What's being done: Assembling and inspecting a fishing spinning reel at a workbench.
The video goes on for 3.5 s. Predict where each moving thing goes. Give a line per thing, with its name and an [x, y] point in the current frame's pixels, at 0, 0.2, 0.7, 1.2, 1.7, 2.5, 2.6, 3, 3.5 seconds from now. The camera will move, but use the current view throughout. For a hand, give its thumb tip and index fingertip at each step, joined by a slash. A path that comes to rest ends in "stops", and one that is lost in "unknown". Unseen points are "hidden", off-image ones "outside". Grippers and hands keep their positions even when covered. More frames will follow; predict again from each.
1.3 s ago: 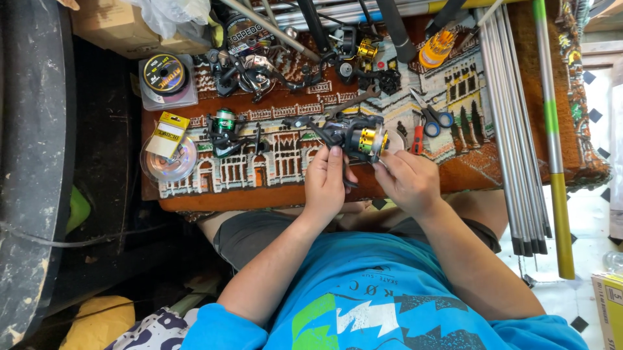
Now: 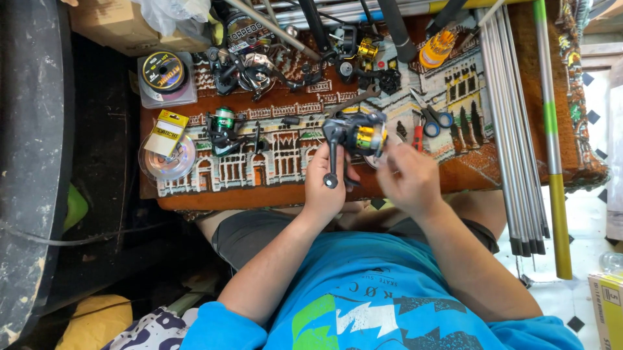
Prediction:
black spinning reel with gold spool: [354, 135] [352, 133] [362, 138] [368, 140] [363, 136] stops
right hand: [377, 160]/[378, 158] [378, 163]/[378, 158] [382, 161]/[388, 167] [407, 135]/[405, 131] [401, 128]/[408, 132] [393, 137]/[390, 138] [386, 156]/[383, 163] [397, 126]/[401, 124] [396, 142]/[402, 138]

